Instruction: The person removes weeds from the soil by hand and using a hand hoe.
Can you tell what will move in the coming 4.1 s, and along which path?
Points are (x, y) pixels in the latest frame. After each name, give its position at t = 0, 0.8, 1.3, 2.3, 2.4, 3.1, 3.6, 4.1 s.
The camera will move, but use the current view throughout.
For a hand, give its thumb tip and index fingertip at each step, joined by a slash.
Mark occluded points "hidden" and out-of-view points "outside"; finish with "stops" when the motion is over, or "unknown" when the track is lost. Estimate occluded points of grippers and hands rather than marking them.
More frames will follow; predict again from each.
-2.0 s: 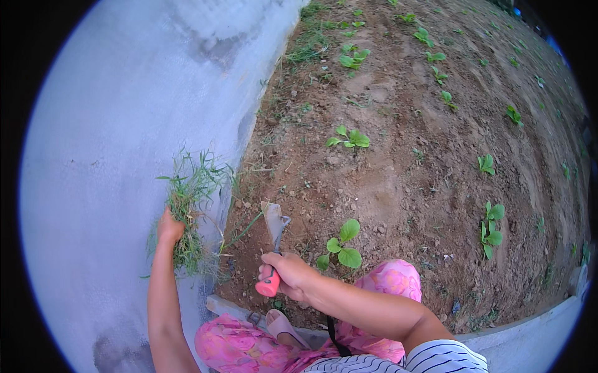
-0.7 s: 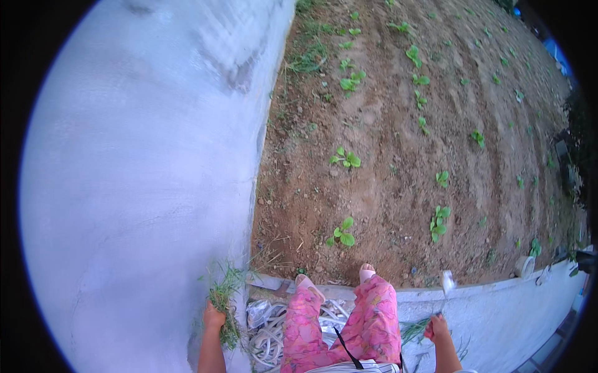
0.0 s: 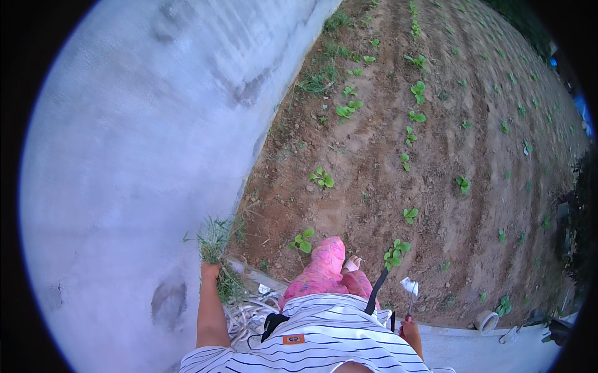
hand hoe with red handle: (409, 308) (449, 225) (446, 163) (409, 70) (397, 64) (375, 45) (382, 41) (385, 50)
bunch of pulled grassy weeds: (217, 254) (242, 202) (278, 168) (278, 89) (273, 92) (292, 88) (331, 23) (332, 45)
left hand: (219, 265)/(209, 260) (249, 173)/(240, 169) (293, 118)/(288, 124) (278, 21)/(273, 22) (272, 25)/(267, 28) (299, 5)/(296, 8) outside (392, 84)/(392, 90)
right hand: (403, 324)/(403, 326) (447, 242)/(449, 247) (454, 172)/(457, 174) (424, 74)/(425, 75) (415, 67)/(416, 68) (394, 42)/(395, 44) (398, 39)/(400, 41) (403, 49)/(403, 49)

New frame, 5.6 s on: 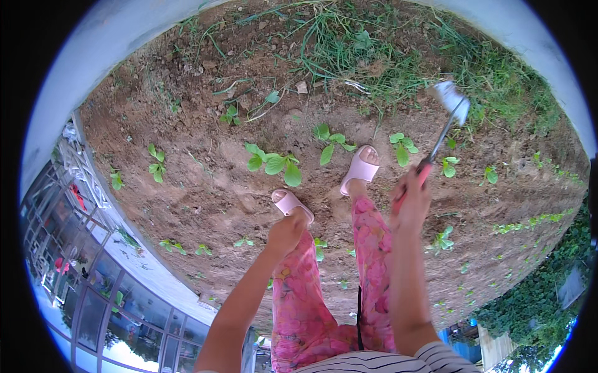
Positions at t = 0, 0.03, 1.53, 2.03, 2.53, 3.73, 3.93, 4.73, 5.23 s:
hand hoe with red handle: (438, 143) (430, 149) (366, 108) (238, 165) (499, 109) (536, 138) (520, 115) (287, 120) (240, 140)
green onion with curved white stem: hidden hidden (214, 179) (234, 217) (223, 277) (252, 182) (259, 199) (255, 237) (269, 241)
loose pile of long green weeds: (346, 51) (346, 51) (292, 53) (283, 74) (426, 34) (481, 40) (480, 40) (289, 52) (289, 52)
left hand: (304, 221)/(299, 223) (309, 205)/(304, 208) (184, 245)/(183, 239) (214, 282)/(215, 276) (216, 287)/(217, 285) (247, 243)/(255, 255) (254, 248)/(262, 256) (262, 271)/(270, 272) (281, 278)/(286, 280)
right hand: (411, 172)/(410, 176) (403, 177)/(402, 180) (354, 165)/(343, 157) (272, 192)/(275, 182) (477, 127)/(479, 127) (489, 165)/(486, 173) (462, 163)/(465, 176) (312, 138)/(316, 139) (260, 149)/(269, 161)

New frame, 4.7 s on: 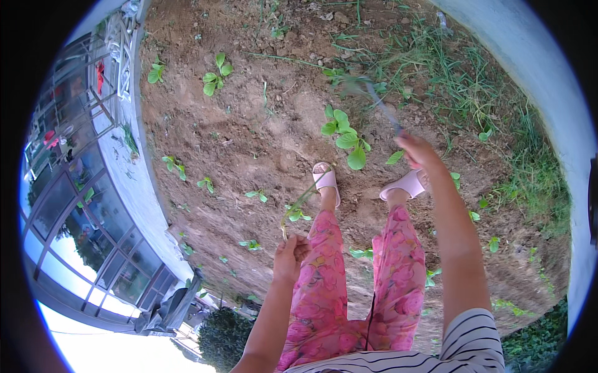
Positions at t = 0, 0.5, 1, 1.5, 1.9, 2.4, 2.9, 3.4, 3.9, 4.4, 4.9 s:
hand hoe with red handle: (385, 112) (342, 103) (523, 156) (462, 83) (480, 133) (281, 26) outside outside (416, 26) outside outside
green onion with curved white stem: (301, 199) (305, 208) (290, 208) (214, 176) (170, 162) (136, 171) (151, 87) (127, 87) (130, 101) (126, 80) (129, 91)
loose pile of long green weeds: (458, 75) (458, 75) (470, 86) (486, 97) (486, 97) (486, 97) (486, 97) (486, 97) (486, 97) (486, 97) hidden
thin long green onion: hidden hidden hidden hidden hidden hidden hidden (281, 1) (281, 1) outside outside
left hand: (292, 236)/(300, 240) (302, 249)/(303, 253) (291, 245)/(297, 249) (221, 236)/(230, 243) (161, 189)/(170, 193) (145, 169)/(150, 165) (155, 106)/(158, 102) (130, 115)/(136, 110) (123, 131)/(126, 125) (119, 112)/(123, 105) (118, 120)/(122, 115)
right hand: (400, 139)/(398, 141) (356, 122)/(358, 137) (507, 186)/(505, 201) (474, 155)/(481, 163) (469, 178)/(471, 195) (301, 39)/(319, 33) outside outside (428, 47)/(437, 57) outside outside

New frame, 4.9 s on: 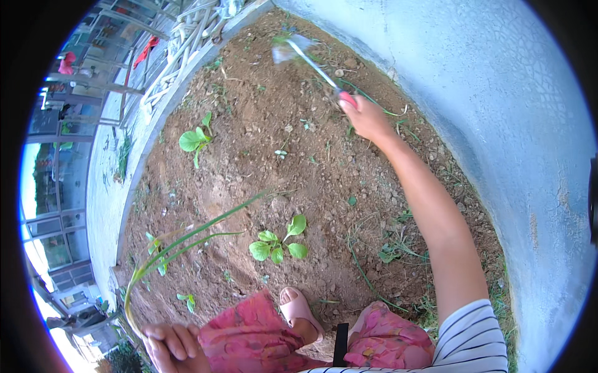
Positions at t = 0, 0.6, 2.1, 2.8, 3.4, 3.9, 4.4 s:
hand hoe with red handle: (320, 73) (404, 150) (419, 188) (251, 81) (370, 187) (319, 141) (367, 90)
green onion with curved white stem: (163, 254) (167, 242) (176, 258) (145, 314) (156, 295) (163, 296) (157, 261)
thin long green onion: (372, 99) (371, 105) (305, 145) stops
left hand: (149, 340)/(158, 334) (148, 336)/(157, 327) (169, 331)/(182, 321) (146, 370)/(147, 359) (146, 357)/(149, 348) (162, 367)/(165, 359) (143, 300)/(151, 294)
right hand: (342, 103)/(353, 112) (414, 185)/(422, 188) (432, 239)/(439, 224) (266, 101)/(279, 100) (397, 229)/(407, 225) (347, 173)/(357, 171) (380, 122)/(392, 122)

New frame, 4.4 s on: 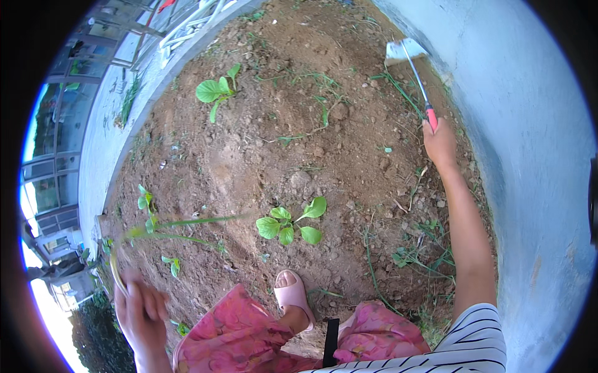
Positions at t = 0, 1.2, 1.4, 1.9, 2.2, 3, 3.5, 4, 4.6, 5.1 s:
hand hoe with red handle: (420, 84) (355, 2) (368, 20) (391, 61) (393, 43) (446, 138) (470, 287) (464, 195) (452, 327) (451, 241)
green onion with curved white stem: (149, 231) (251, 132) (250, 137) (254, 139) (255, 134) (249, 129) (247, 125) (323, 69) (437, 245) (369, 87)
left hand: (128, 283)/(138, 274) (282, 174)/(265, 165) (279, 175)/(263, 167) (278, 177)/(266, 170) (278, 173)/(268, 167) (272, 168)/(260, 158) (249, 157)/(245, 161) (294, 98)/(297, 112) (400, 257)/(404, 254) (321, 100)/(319, 96)
right hand: (425, 120)/(435, 124) (366, 26)/(370, 17) (382, 42)/(385, 33) (408, 103)/(413, 83) (407, 73)/(409, 60) (452, 178)/(456, 161) (455, 327)/(467, 315) (462, 233)/(471, 219) (429, 355)/(431, 354) (428, 292)/(431, 289)

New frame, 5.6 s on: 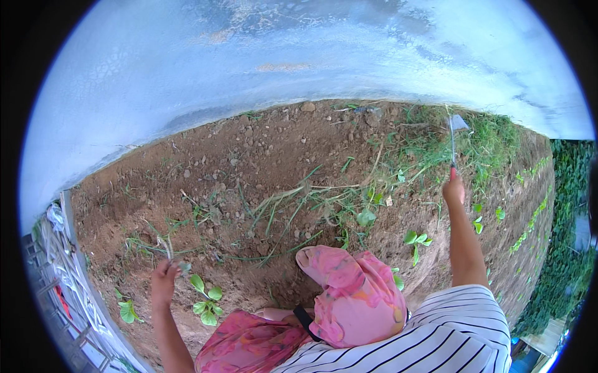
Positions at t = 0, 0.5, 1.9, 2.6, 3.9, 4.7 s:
hand hoe with red handle: (453, 149) (256, 172) (339, 149) (321, 153) (380, 150) (130, 221)
green onion with curved white stem: (166, 245) (162, 254) (140, 213) (142, 203) (96, 244) (94, 252)
loose pile of long green weeds: (425, 149) (329, 123) (163, 179) (163, 179) (295, 132) (140, 195)
left hand: (174, 266)/(177, 267) (173, 269)/(177, 268) (150, 236)/(158, 233) (148, 224)/(158, 226) (98, 256)/(104, 247) (101, 256)/(108, 253)
right hand: (446, 181)/(452, 178) (294, 212)/(298, 201) (339, 185)/(344, 181) (315, 194)/(322, 195) (378, 187)/(382, 178) (172, 245)/(174, 230)

